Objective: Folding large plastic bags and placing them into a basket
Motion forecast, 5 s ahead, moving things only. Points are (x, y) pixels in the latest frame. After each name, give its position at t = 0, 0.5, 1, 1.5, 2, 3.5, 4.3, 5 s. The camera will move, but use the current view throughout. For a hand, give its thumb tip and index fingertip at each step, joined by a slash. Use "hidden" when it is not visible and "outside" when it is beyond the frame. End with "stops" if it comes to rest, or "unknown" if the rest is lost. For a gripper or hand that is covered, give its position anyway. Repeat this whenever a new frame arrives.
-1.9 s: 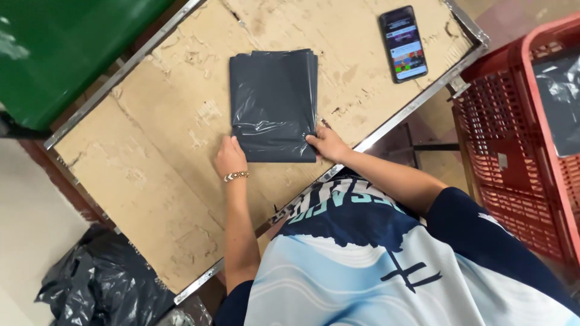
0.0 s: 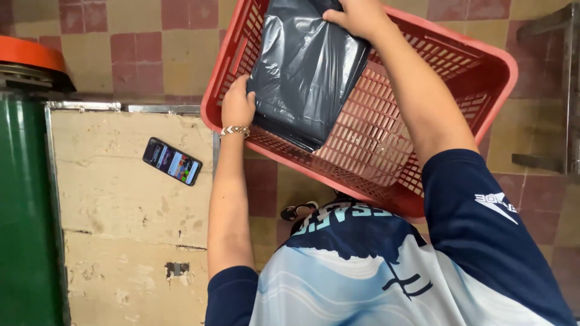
black plastic bag: (308, 72) (305, 68) (296, 87) (293, 83) stops
left hand: (251, 94)/(248, 76) (322, 131)/(287, 89) (315, 147)/(296, 117) (238, 259)/(241, 255) (196, 303)/(195, 298) (171, 297)/(171, 303) (169, 300)/(171, 301) (88, 284)/(96, 278)
right hand: (325, 15)/(340, 13) (290, 74)/(274, 41) (292, 75)/(278, 50) (188, 207)/(186, 202) (183, 274)/(178, 264) (146, 272)/(135, 261) (147, 267)/(125, 255) (150, 263)/(127, 253)

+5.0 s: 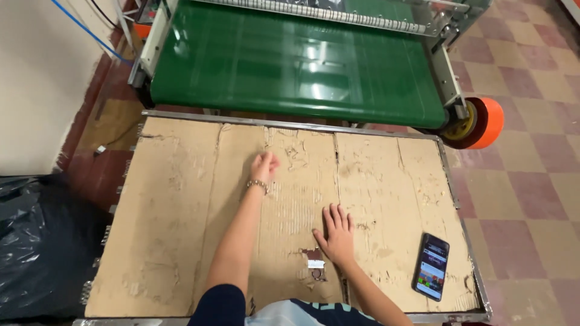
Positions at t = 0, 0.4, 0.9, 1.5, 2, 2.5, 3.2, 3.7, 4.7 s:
black plastic bag: hidden (282, 43) (280, 104) (273, 219) (268, 235) (269, 250) (271, 266) (275, 243) (288, 193)
left hand: (271, 150)/(271, 154) (268, 122)/(276, 128) (262, 140)/(259, 150) outside (284, 273)/(277, 260) (214, 275)/(216, 252) outside (177, 267)/(172, 274) (139, 172)/(154, 162)
right hand: (312, 231)/(323, 208) (311, 231)/(323, 209) (328, 220)/(331, 210) (364, 242)/(366, 233) (371, 235)/(363, 239) (358, 250)/(358, 236) (367, 282)/(364, 277) (347, 263)/(360, 260) (426, 185)/(417, 160)

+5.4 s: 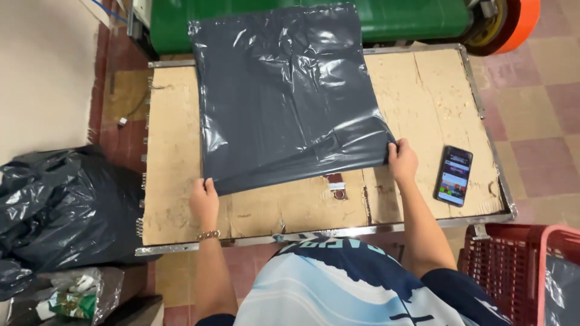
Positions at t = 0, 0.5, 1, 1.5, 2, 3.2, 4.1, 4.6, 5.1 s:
black plastic bag: (288, 100) (283, 119) (283, 122) (283, 123) (286, 119) (288, 137) (297, 128) (293, 147) (297, 146)
left hand: (207, 180)/(206, 181) (284, 193)/(278, 180) (282, 149)/(276, 126) (264, 99)/(253, 79) (264, 95)/(257, 77) (255, 98)/(247, 81) (188, 133)/(188, 134) (211, 193)/(210, 194) (276, 184)/(264, 162)
right hand: (391, 143)/(395, 147) (320, 190)/(318, 174) (292, 147)/(289, 128) (300, 88)/(301, 69) (340, 49)/(346, 42) (317, 88)/(312, 72) (395, 91)/(393, 93) (381, 165)/(383, 165) (320, 167)/(328, 140)

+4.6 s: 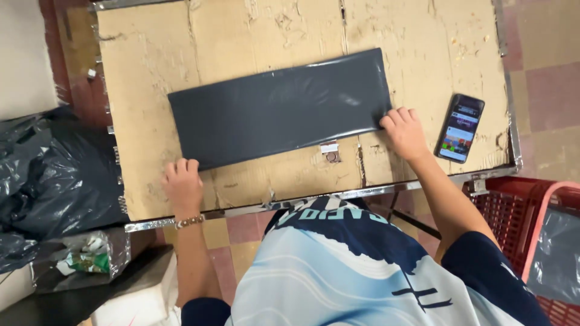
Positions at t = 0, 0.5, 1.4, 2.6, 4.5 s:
black plastic bag: (281, 109) (286, 105) (285, 99) (335, 107) outside
left hand: (195, 167)/(194, 167) (265, 151)/(249, 128) (233, 147)/(207, 118) (276, 110)/(272, 112) (567, 217)/(577, 211)
right hand: (383, 123)/(385, 124) (313, 130)/(321, 97) (336, 87)/(356, 59) (337, 148)/(337, 156) unknown

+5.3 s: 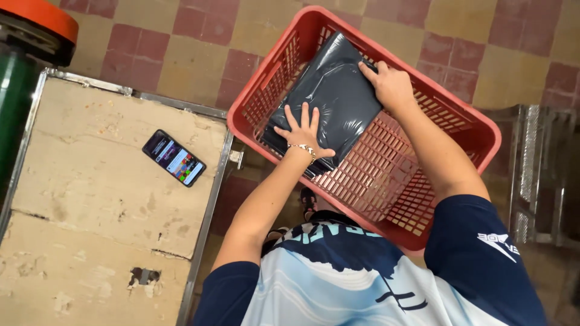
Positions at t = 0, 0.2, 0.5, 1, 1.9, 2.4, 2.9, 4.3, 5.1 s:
left hand: (335, 156)/(316, 111) (328, 157)/(315, 122) (263, 204)/(254, 185) (169, 318)/(171, 313) outside outside outside outside outside
right hand: (376, 79)/(360, 65) (373, 79)/(362, 68) (323, 91)/(311, 78) (126, 257)/(110, 252) (105, 267)/(92, 254) (107, 266)/(92, 255) (108, 267)/(89, 255) (94, 233)/(65, 213) (134, 225)/(117, 228)

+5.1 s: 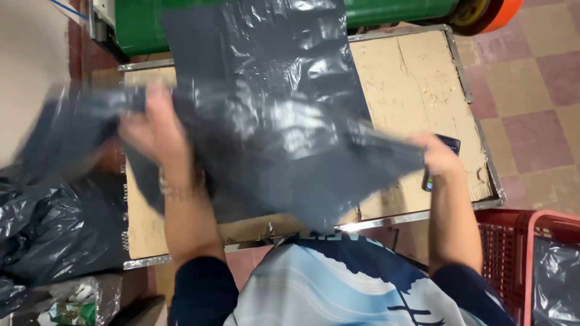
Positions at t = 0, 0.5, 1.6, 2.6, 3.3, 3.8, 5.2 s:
black plastic bag: (263, 122) (270, 89) (278, 125) (276, 129) (278, 142) (286, 127) (275, 142)
left hand: (164, 109)/(138, 106) (200, 168)/(184, 175) (267, 178)/(251, 159) (279, 102)/(272, 81) (190, 109)/(193, 100) (201, 88)/(194, 101) (174, 118)/(173, 103)
right hand: (404, 163)/(395, 150) (368, 131)/(374, 127) (318, 162)/(320, 138) (326, 54)/(349, 43) (347, 81)/(348, 79) (344, 44)/(347, 42) (353, 96)/(348, 97)

